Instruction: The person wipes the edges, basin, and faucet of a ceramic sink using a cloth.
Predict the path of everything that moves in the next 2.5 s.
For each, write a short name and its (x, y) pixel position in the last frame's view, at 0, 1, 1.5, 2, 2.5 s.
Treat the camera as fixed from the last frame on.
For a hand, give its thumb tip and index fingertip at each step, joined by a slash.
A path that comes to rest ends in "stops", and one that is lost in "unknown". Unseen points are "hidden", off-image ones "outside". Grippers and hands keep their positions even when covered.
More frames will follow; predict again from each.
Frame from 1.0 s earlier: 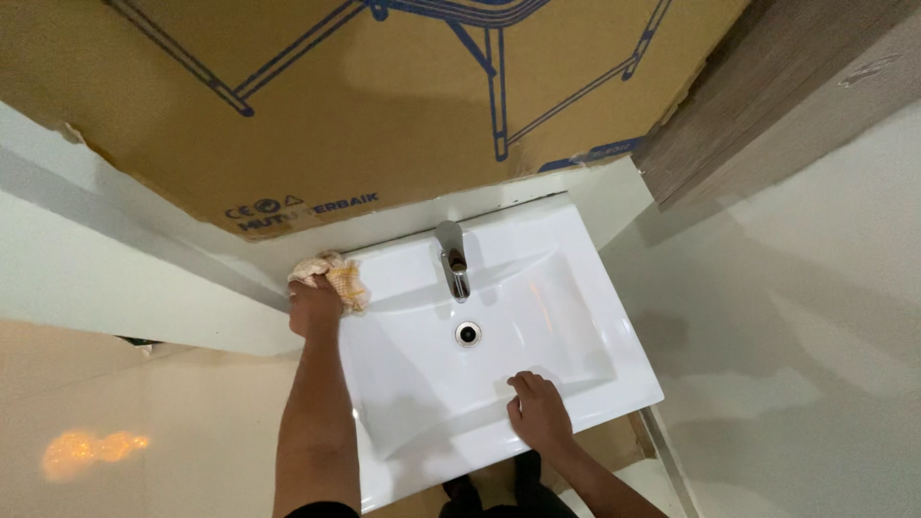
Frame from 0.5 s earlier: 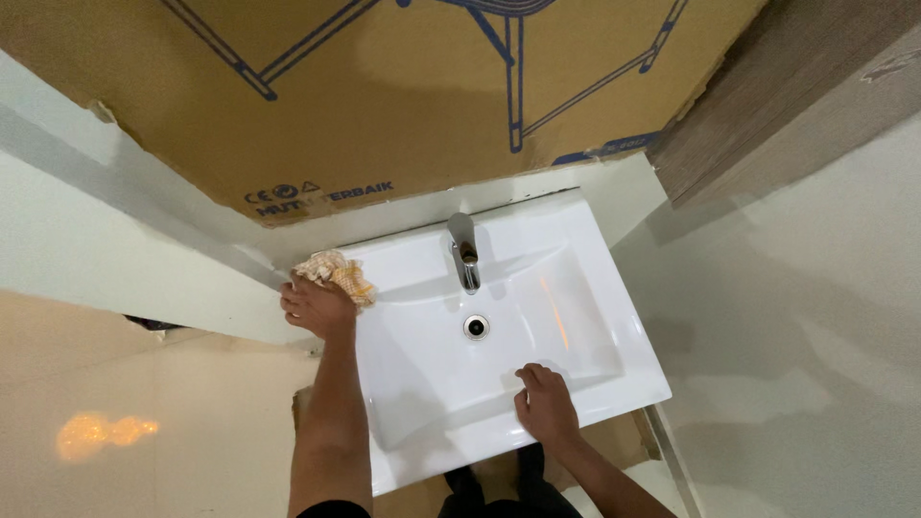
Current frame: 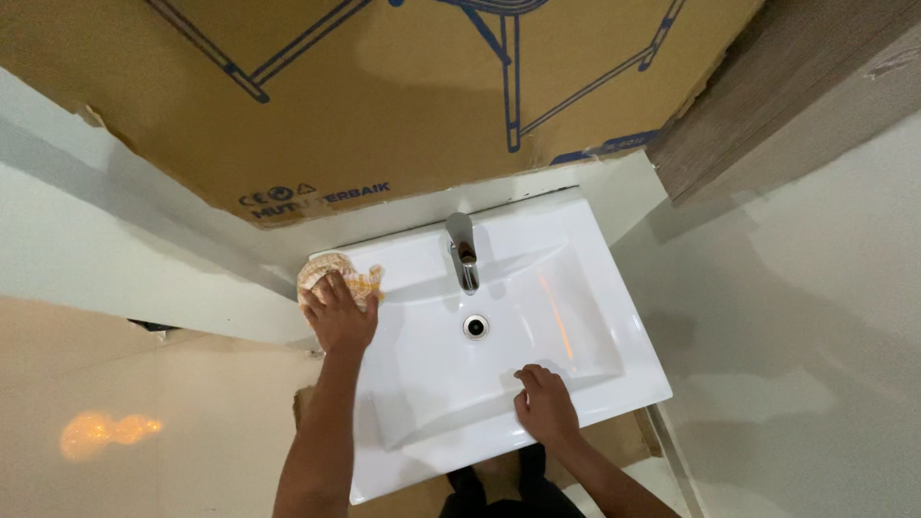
orange and white cloth: (337, 283) (341, 285) (353, 362) (372, 424) (378, 442)
left hand: (369, 294)/(331, 272) (375, 294)/(352, 266) (384, 380)/(360, 351) (405, 441)/(379, 413) (416, 460)/(388, 430)
right hand: (524, 394)/(519, 376) (527, 394)/(522, 378) (530, 394)/(525, 378) (538, 392)/(534, 376) (550, 384)/(540, 371)

